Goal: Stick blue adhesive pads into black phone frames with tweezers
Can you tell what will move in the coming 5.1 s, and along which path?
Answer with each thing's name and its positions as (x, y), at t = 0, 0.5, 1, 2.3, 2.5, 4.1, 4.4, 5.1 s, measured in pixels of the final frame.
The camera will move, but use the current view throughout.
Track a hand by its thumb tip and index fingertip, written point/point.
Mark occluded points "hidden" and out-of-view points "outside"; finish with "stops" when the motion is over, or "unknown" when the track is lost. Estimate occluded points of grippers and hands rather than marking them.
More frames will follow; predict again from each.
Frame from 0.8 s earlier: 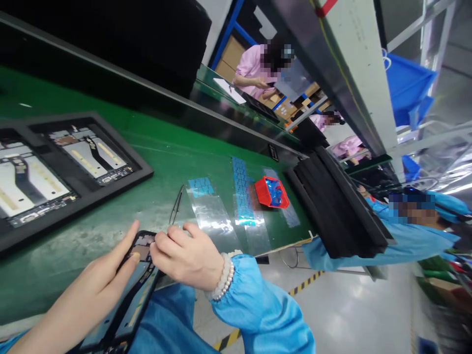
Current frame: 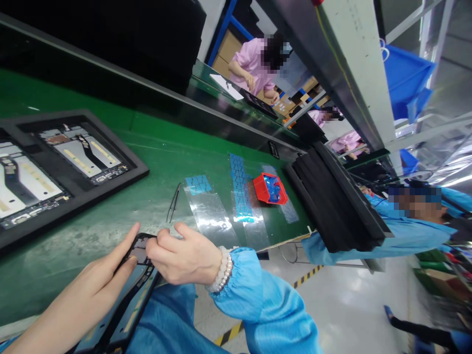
black phone frame: (127, 298) (128, 297) (129, 296) (130, 293) (130, 293) hidden hidden (117, 294)
black tweezers: (173, 204) (173, 204) (173, 204) (173, 204) (173, 204) (167, 245) (166, 246) (174, 251)
right hand: (149, 259)/(153, 248) (151, 261)/(152, 250) (165, 244)/(161, 243) (156, 244)/(164, 245) (161, 241)/(163, 246) (171, 250)/(163, 244) (169, 252)/(160, 247) (176, 253)/(168, 250)

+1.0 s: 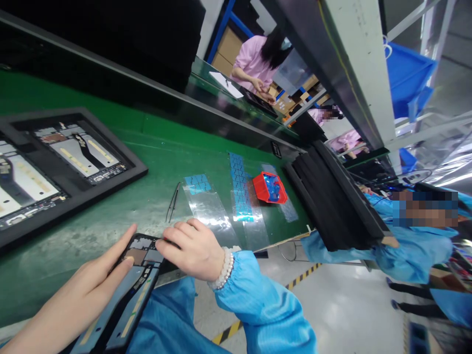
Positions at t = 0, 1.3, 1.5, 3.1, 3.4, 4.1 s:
black phone frame: (127, 297) (128, 294) (129, 294) hidden hidden (115, 294)
black tweezers: (173, 203) (173, 203) (173, 203) (166, 246) (165, 247) (173, 252)
right hand: (163, 245)/(160, 244) (155, 245)/(163, 245) (160, 241)/(162, 246) (169, 251)/(162, 244) (167, 252)/(158, 247) (175, 254)/(166, 251)

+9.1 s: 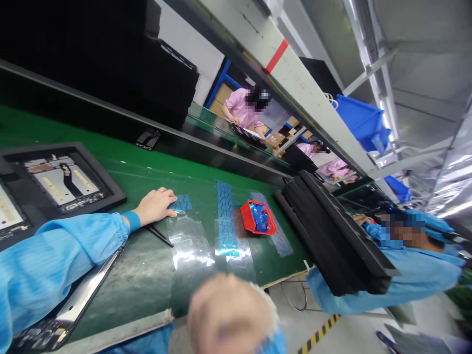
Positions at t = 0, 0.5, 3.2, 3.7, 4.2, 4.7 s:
black phone frame: (7, 211) hidden outside outside (109, 304) (104, 317)
blue adhesive pad: hidden hidden hidden hidden (162, 236) (153, 266)
black foam tray: (44, 192) (44, 192) hidden outside outside hidden
left hand: (175, 212)/(176, 203) (184, 209)/(187, 197) outside unknown

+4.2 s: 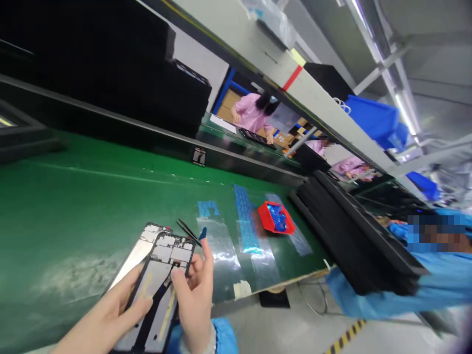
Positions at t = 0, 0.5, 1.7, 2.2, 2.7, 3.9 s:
black phone frame: (156, 293) (167, 294) (167, 298) stops
blue adhesive pad: (203, 234) (199, 259) (173, 262) (173, 264) (174, 268) (174, 269)
left hand: (156, 289)/(160, 264) (180, 263)/(174, 255) unknown
right hand: (177, 266)/(204, 240) (200, 264)/(202, 264) (180, 262)/(176, 268) (180, 264)/(176, 269) (178, 268)/(176, 273) (179, 273)/(188, 249)

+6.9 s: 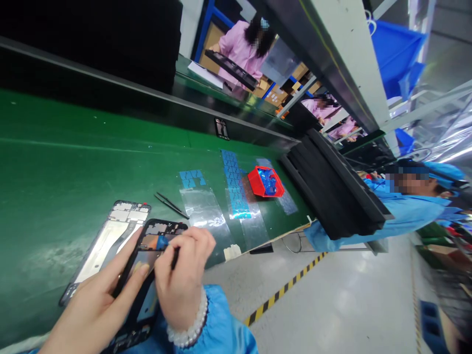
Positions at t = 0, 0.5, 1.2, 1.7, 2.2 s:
right hand: (179, 253)/(170, 253) (280, 164)/(282, 167) (145, 252)/(132, 245) (187, 236)/(167, 246) (192, 215)/(187, 211)

